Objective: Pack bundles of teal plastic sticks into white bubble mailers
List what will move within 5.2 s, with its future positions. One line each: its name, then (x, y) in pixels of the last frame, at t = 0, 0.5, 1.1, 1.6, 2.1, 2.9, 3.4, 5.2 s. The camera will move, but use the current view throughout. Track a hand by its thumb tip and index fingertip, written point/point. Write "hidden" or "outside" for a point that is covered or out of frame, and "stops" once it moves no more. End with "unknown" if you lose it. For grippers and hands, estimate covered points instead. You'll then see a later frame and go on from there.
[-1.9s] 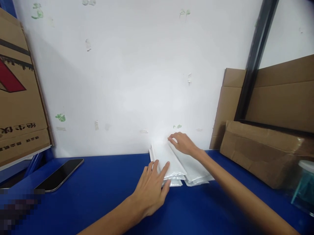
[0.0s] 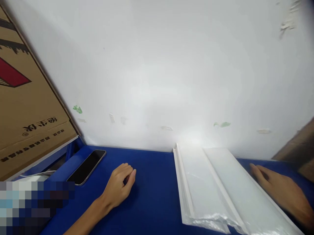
left hand: (135, 171)/(128, 183) (137, 175)/(126, 187) (137, 171)/(126, 182) (123, 156)/(111, 166) (119, 169)/(123, 148) (119, 168)/(121, 153) (120, 168)/(124, 148) (126, 160)/(129, 150)

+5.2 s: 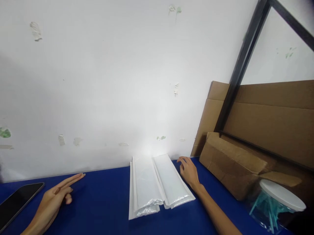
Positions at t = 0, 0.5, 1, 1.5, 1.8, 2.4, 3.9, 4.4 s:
left hand: (76, 186)/(81, 175) (69, 202)/(68, 204) unknown
right hand: (177, 164)/(177, 160) (176, 164)/(176, 158) (175, 164)/(176, 159) (178, 167)/(179, 161) (177, 169)/(177, 166) (178, 172)/(174, 165) (178, 167)/(174, 164) (153, 193)/(152, 180)

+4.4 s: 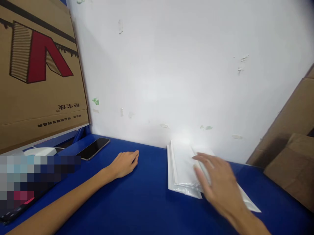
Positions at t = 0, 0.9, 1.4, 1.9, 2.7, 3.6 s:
white bubble mailer: (185, 164) (185, 164) (162, 183) (164, 182) (165, 188) (174, 185)
left hand: (139, 157)/(136, 161) (139, 157)/(135, 163) (138, 145)/(147, 154) (138, 156)/(134, 160) (134, 177)/(138, 173) (138, 164)/(131, 175)
right hand: (199, 169)/(196, 158) (189, 181)/(182, 163) (190, 207)/(170, 192) (200, 190)/(178, 181) (194, 197)/(183, 182) (204, 192)/(196, 178)

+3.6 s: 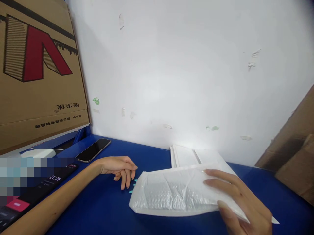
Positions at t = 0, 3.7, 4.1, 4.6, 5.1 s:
white bubble mailer: (179, 192) hidden (280, 213) stops
white bubble mailer: (216, 160) (216, 160) (216, 160) (216, 160) (222, 182)
left hand: (140, 168)/(132, 179) (126, 170)/(123, 170) (123, 176)/(123, 173) (135, 163)/(129, 170) (142, 159)/(137, 167)

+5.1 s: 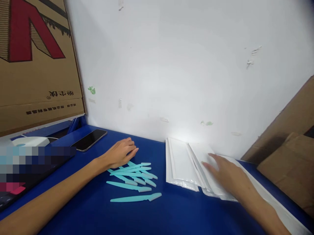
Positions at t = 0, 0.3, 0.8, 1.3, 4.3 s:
white bubble mailer: (212, 170) (210, 168) (182, 161) (159, 159) (231, 172)
left hand: (138, 149)/(133, 157) (138, 149)/(133, 156) (147, 164)/(152, 163) (132, 135)/(140, 142) (137, 146)/(143, 145)
right hand: (204, 161)/(208, 154) (207, 163)/(209, 153) (186, 177)/(183, 152) (170, 176)/(154, 155) (225, 164)/(225, 159)

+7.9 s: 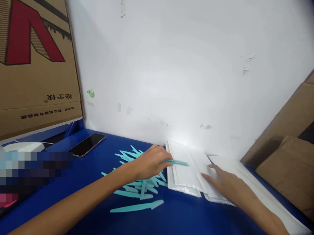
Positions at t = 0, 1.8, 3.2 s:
white bubble mailer: (209, 173) (229, 168) (156, 163)
bunch of teal plastic sticks: (137, 180) (143, 175) (139, 183)
left hand: (173, 164)/(172, 165) (143, 162)/(148, 161) (136, 157)/(133, 157)
right hand: (205, 172)/(209, 168) (235, 161)/(230, 155) (172, 174)/(163, 152)

